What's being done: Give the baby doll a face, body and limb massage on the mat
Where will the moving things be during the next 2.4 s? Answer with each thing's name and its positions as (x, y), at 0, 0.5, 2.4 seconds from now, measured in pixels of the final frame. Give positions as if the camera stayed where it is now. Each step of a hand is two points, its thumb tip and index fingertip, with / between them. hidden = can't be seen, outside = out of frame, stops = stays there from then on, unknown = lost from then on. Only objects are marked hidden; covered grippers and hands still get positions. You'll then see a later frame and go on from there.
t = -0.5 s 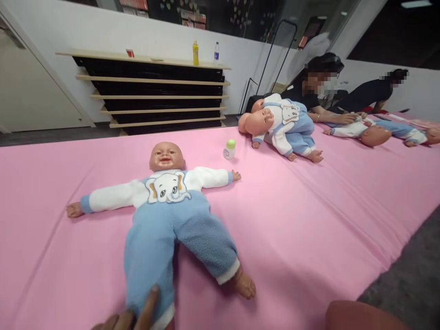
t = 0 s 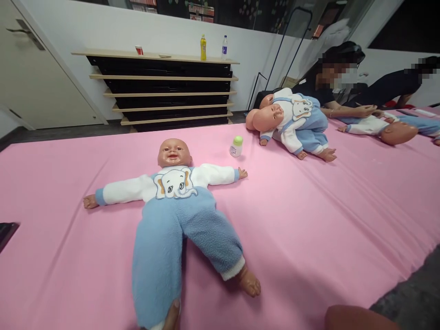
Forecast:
baby doll in blue and white elephant outfit: hidden (174, 200) (174, 213)

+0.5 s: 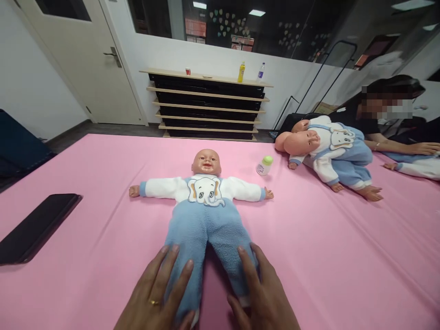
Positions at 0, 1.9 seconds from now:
baby doll in blue and white elephant outfit: (206, 206) (205, 219)
right hand: (241, 288)/(241, 247) (261, 259)/(253, 237)

